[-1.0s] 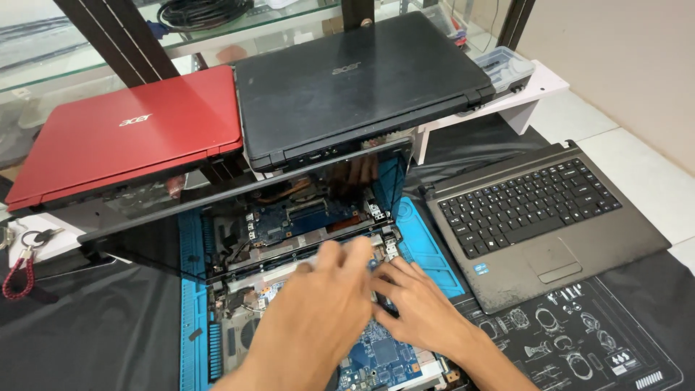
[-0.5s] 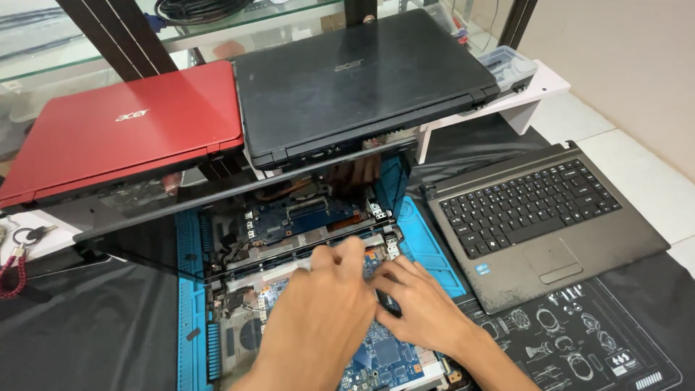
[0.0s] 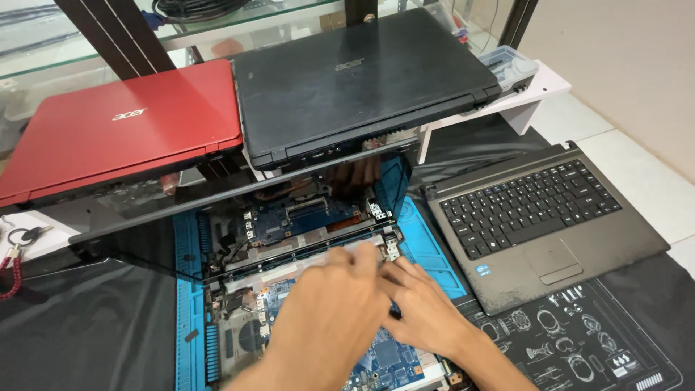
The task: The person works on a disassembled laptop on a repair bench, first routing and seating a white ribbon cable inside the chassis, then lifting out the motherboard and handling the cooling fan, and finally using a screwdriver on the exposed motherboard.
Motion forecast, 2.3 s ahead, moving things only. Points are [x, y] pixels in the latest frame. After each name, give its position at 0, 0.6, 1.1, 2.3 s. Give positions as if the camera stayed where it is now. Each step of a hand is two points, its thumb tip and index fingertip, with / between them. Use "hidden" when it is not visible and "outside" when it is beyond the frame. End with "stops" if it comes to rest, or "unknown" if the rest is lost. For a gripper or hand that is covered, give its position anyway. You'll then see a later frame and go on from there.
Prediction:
white ribbon cable: [324, 257] [338, 252] [342, 252] [322, 256]
left hand: [359, 307]/[350, 300] [376, 321]/[365, 309] [376, 312]/[366, 299] [360, 311]/[347, 301]

